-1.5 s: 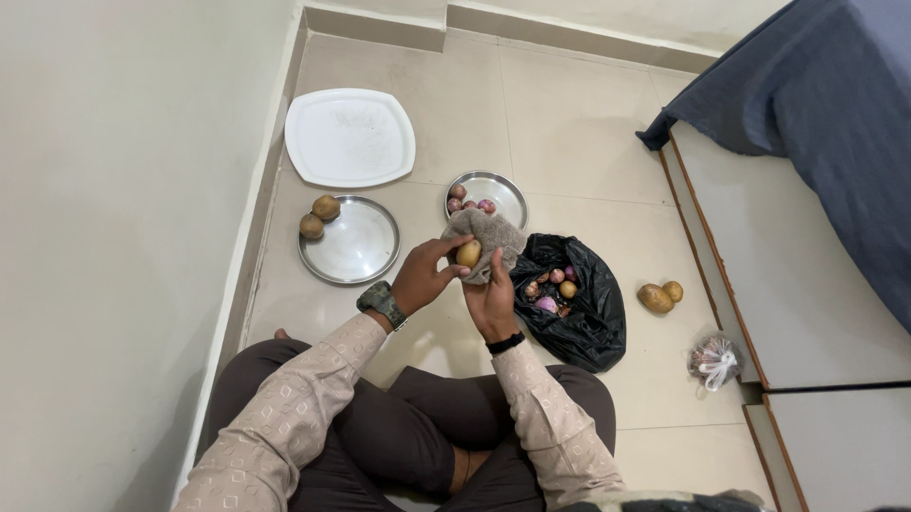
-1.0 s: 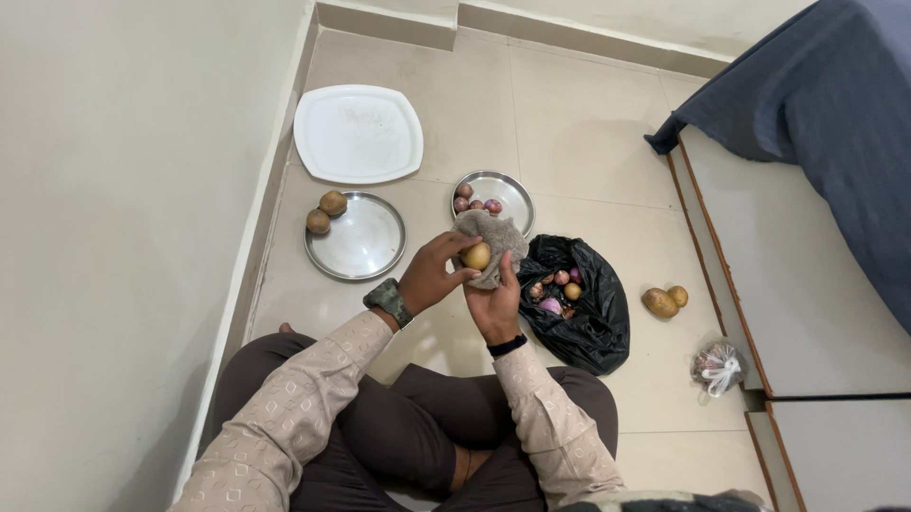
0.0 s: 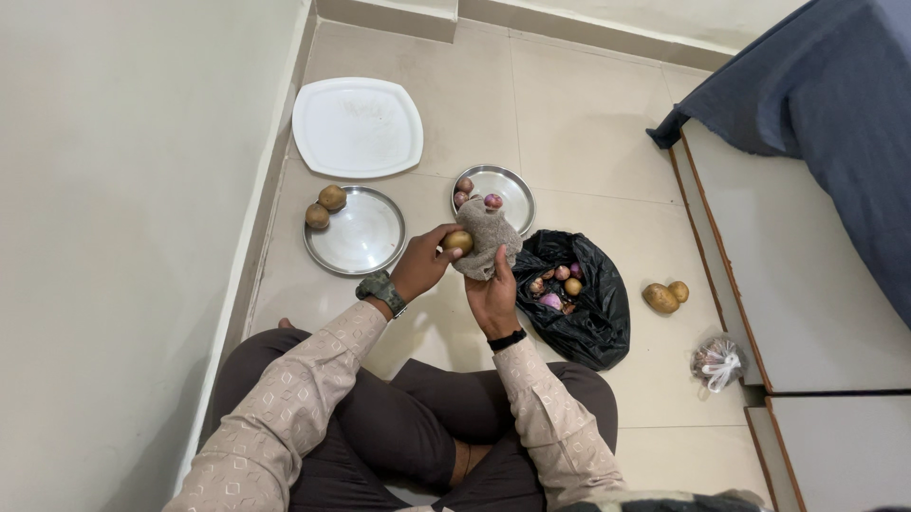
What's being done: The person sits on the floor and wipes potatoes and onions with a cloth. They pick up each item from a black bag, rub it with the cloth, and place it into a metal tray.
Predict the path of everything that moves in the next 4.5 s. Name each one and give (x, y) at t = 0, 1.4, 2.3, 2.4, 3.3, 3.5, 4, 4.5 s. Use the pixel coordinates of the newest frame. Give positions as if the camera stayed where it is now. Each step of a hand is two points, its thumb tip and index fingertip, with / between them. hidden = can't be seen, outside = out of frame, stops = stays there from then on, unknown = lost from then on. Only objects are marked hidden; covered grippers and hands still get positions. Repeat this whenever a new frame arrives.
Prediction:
grey-brown cloth: (488, 235) (486, 224) (481, 247) (474, 242) (496, 246) (508, 242) (466, 231) (476, 238)
round yellow-brown potato: (457, 243) (462, 246) (451, 233) (452, 244) (417, 229) (416, 229) (434, 238) (452, 247)
left hand: (460, 251)/(462, 228) (459, 246)/(464, 235) (455, 242)/(450, 219) (460, 250)/(457, 228) (395, 206)/(434, 208) (396, 207)/(431, 213) (445, 236)/(462, 231) (457, 248)/(459, 234)
right hand: (507, 247)/(483, 229) (498, 236)/(481, 227) (485, 253)/(474, 237) (463, 258)/(475, 233) (522, 241)/(502, 233) (531, 239)/(512, 225) (457, 248)/(453, 235) (470, 256)/(451, 257)

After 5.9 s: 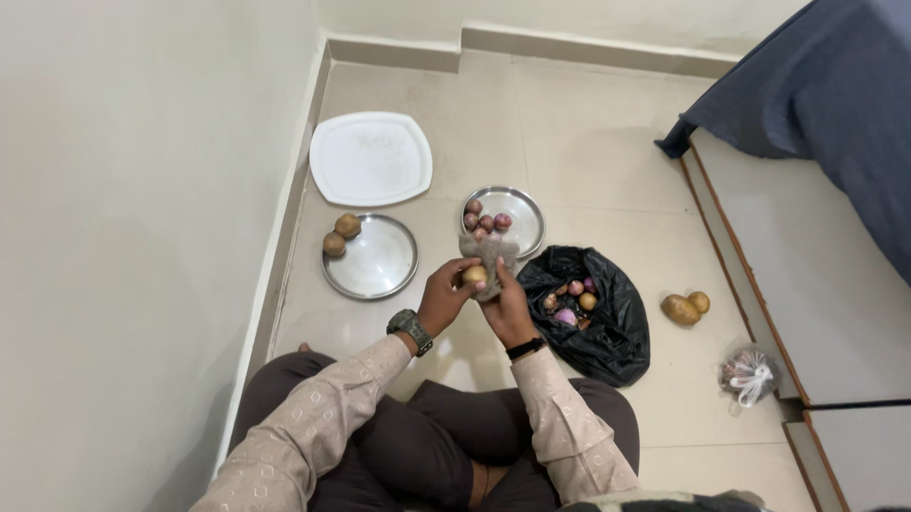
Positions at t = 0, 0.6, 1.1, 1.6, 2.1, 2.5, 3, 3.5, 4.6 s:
grey-brown cloth: (492, 259) (493, 259) (485, 254) (473, 254) (469, 257) (493, 264) (494, 261) (493, 254) (500, 257)
round yellow-brown potato: (474, 276) (474, 276) (464, 271) (452, 263) (450, 265) (470, 265) (472, 267) (475, 274) (476, 266)
left hand: (482, 284)/(478, 261) (482, 286)/(479, 263) (474, 276)/(470, 258) (462, 265)/(461, 250) (462, 269)/(458, 251) (477, 279)/(471, 250) (477, 284)/(475, 248) (478, 287)/(479, 259) (480, 283)/(472, 249)
right hand: (506, 259)/(484, 256) (505, 258)/(483, 255) (485, 263)/(469, 269) (471, 266)/(461, 268) (474, 269)/(463, 275) (504, 259)/(482, 256) (506, 255)/(482, 251) (494, 261)/(475, 262) (511, 257)/(488, 250)

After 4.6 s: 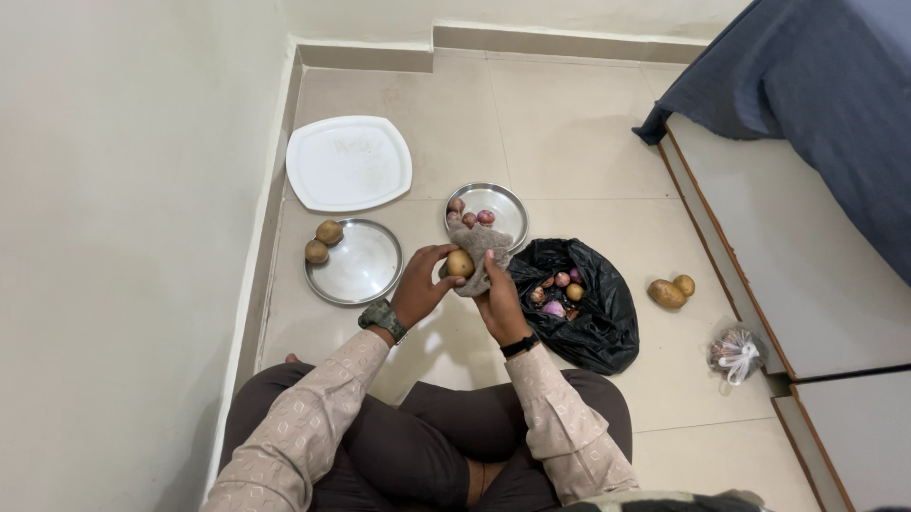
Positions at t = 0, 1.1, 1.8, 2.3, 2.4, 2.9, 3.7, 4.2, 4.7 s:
left hand: (465, 281)/(455, 248) (464, 282)/(456, 249) (454, 267)/(463, 264) (455, 269)/(466, 276) (453, 267)/(465, 276) (460, 278)/(468, 282) (471, 290)/(464, 265) (469, 286)/(455, 258) (459, 268)/(445, 244)
right hand: (494, 252)/(471, 248) (498, 254)/(476, 248) (494, 252)/(478, 248) (486, 251)/(468, 248) (502, 251)/(479, 248) (483, 247)/(465, 247) (516, 247)/(490, 242) (493, 249)/(472, 243) (502, 246)/(480, 238)

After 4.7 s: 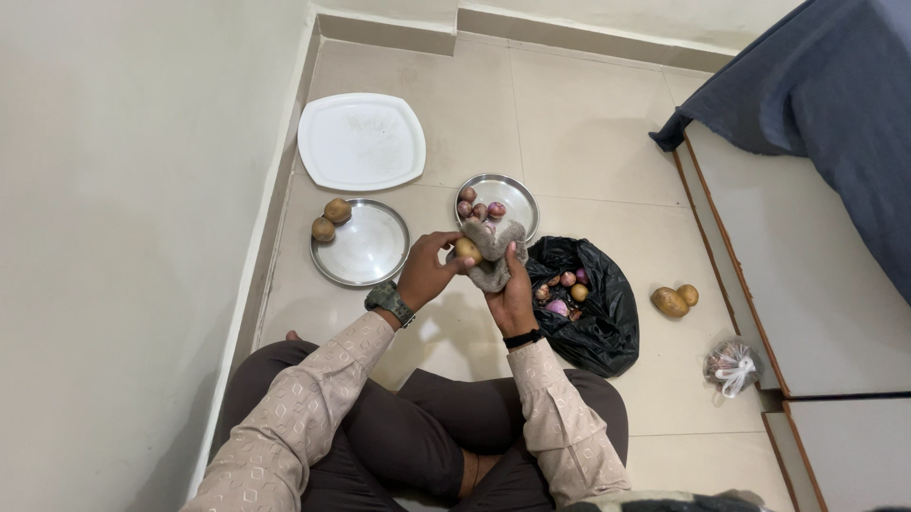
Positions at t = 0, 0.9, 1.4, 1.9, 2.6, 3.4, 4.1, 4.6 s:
grey-brown cloth: (494, 252) (488, 253) (486, 248) (480, 256) (488, 253) (494, 262) (521, 256) (624, 268)
round yellow-brown potato: (467, 252) (465, 256) (464, 253) (458, 253) (472, 263) (423, 226) (327, 251) hidden
left hand: (472, 262)/(459, 237) (466, 265)/(461, 240) (472, 270)/(462, 237) (466, 264)/(456, 239) (475, 281)/(470, 250) (432, 236)/(417, 215) (339, 253)/(321, 241) (333, 242)/(314, 229)
right hand: (517, 243)/(495, 233) (505, 247)/(489, 241) (499, 249)/(483, 239) (489, 258)/(472, 249) (499, 249)/(480, 242) (513, 252)/(500, 243) (543, 249)/(528, 239) (654, 273)/(639, 254)

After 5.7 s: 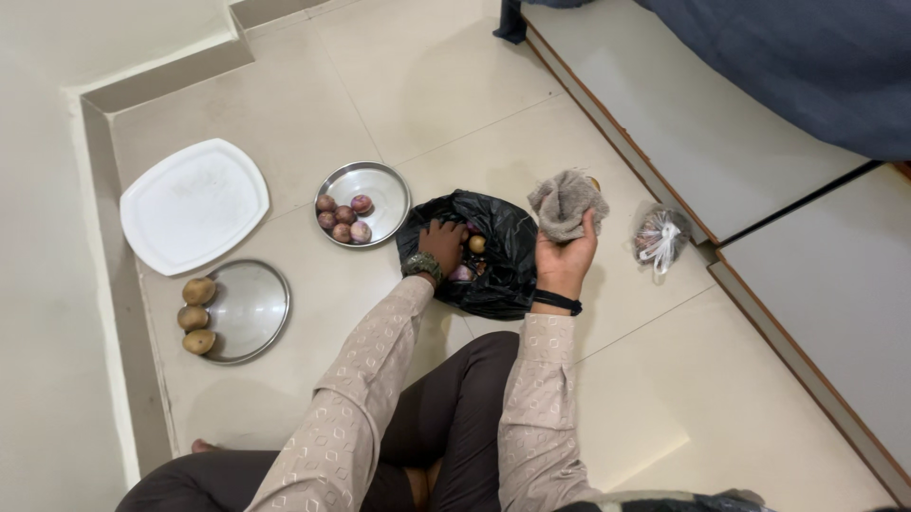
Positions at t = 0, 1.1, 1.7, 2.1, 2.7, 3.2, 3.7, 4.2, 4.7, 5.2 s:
grey-brown cloth: (567, 205) (272, 318) (296, 299) (303, 294) (304, 297) (292, 292) (281, 309) (313, 292) (323, 291) (322, 299)
left hand: (461, 247)/(464, 228) (284, 319)/(274, 302) (291, 325)/(285, 321) (281, 324)/(277, 316) (293, 325)/(288, 316) (284, 307)/(297, 318) (288, 310)/(299, 316) (293, 331)/(280, 311) (295, 326)/(284, 310) (301, 320)/(291, 301)
right hand: (596, 209)/(583, 193) (272, 325)/(269, 297) (300, 309)/(293, 301) (308, 300)/(296, 297) (311, 298)/(295, 302) (302, 306)/(293, 309) (298, 319)/(269, 300) (311, 291)/(308, 301) (315, 288)/(316, 291) (318, 292)/(312, 291)

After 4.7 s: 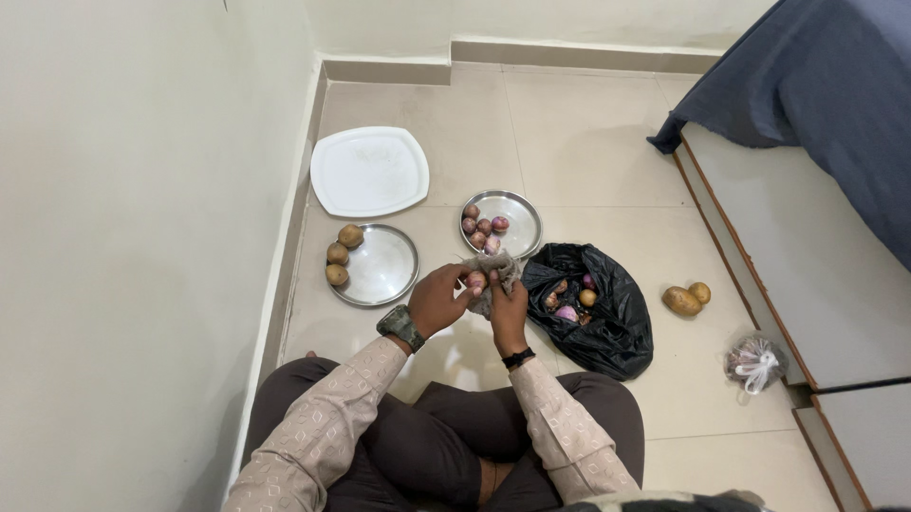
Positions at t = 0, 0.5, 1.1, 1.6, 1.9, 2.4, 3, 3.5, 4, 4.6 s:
grey-brown cloth: (495, 276) (486, 283) (488, 280) (490, 281) (479, 278) (484, 284) (469, 273) (496, 284) (627, 271) (668, 279)
small pinkish onion: (475, 282) (473, 283) (476, 280) (476, 280) (465, 279) (471, 278) (473, 276) (474, 274) (451, 268) (496, 216)
left hand: (478, 291)/(471, 276) (476, 290)/(472, 273) (476, 286)/(472, 272) (474, 287)/(473, 268) (474, 287)/(468, 269) (471, 283)/(473, 254) (454, 266)/(461, 250) (472, 284)/(477, 260) (454, 277)/(449, 257) (496, 224)/(497, 208)
right hand: (494, 271)/(486, 275) (489, 276)/(479, 274) (495, 275)/(484, 270) (498, 273)/(489, 266) (484, 279)/(476, 272) (489, 277)/(483, 268) (477, 297)/(472, 264) (503, 273)/(493, 267) (645, 274)/(642, 260) (688, 284)/(683, 272)

